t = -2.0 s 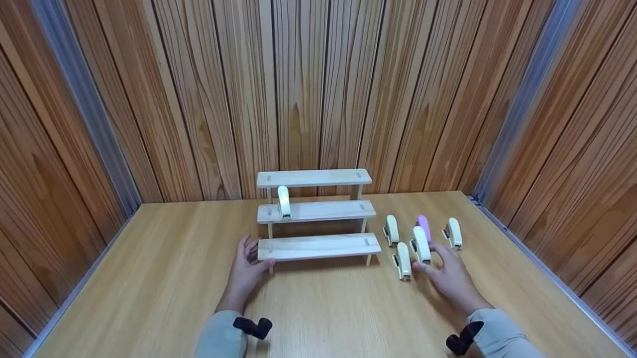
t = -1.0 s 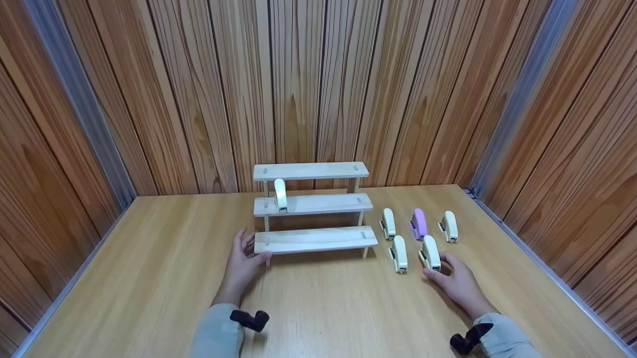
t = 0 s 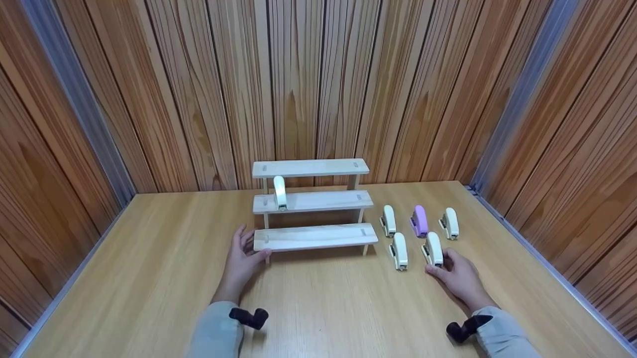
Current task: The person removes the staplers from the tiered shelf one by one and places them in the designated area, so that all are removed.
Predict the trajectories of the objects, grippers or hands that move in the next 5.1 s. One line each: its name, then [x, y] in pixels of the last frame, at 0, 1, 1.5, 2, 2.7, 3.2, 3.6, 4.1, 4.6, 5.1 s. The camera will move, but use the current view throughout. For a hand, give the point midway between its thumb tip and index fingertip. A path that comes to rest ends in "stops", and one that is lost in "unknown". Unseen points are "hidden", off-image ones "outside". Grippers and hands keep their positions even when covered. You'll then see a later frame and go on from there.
right hand: [435, 262] [434, 259] [433, 258] [436, 253] [413, 221] [381, 210] [355, 207] [329, 208] [317, 207] [305, 205]

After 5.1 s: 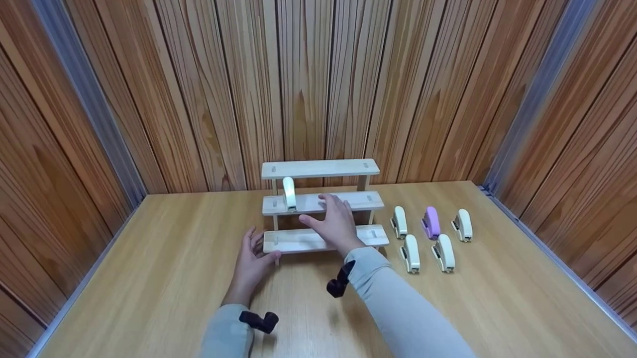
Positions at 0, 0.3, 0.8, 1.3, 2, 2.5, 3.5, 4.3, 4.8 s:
cream stapler: [290, 193] [290, 193] [290, 193] [290, 193] [291, 193] [292, 192] [326, 195] [352, 198] [386, 204]
right hand: [314, 205] [307, 204] [298, 202] [295, 203] [295, 204] [298, 203] [331, 206] [359, 210] [391, 216]

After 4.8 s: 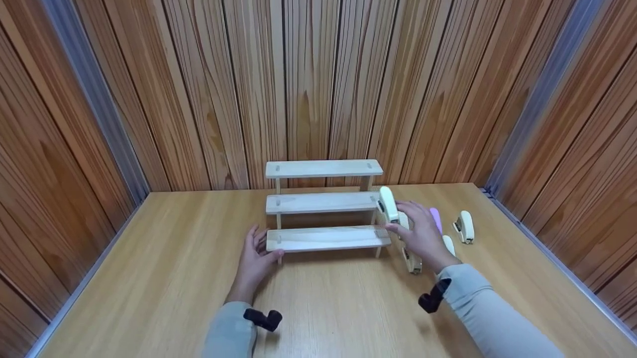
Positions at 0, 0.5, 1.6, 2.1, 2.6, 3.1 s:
cream stapler: [388, 205] [418, 209] [472, 234] [481, 244] [481, 249] [480, 251]
right hand: [394, 217] [424, 220] [479, 243] [485, 255] [486, 259] [486, 261]

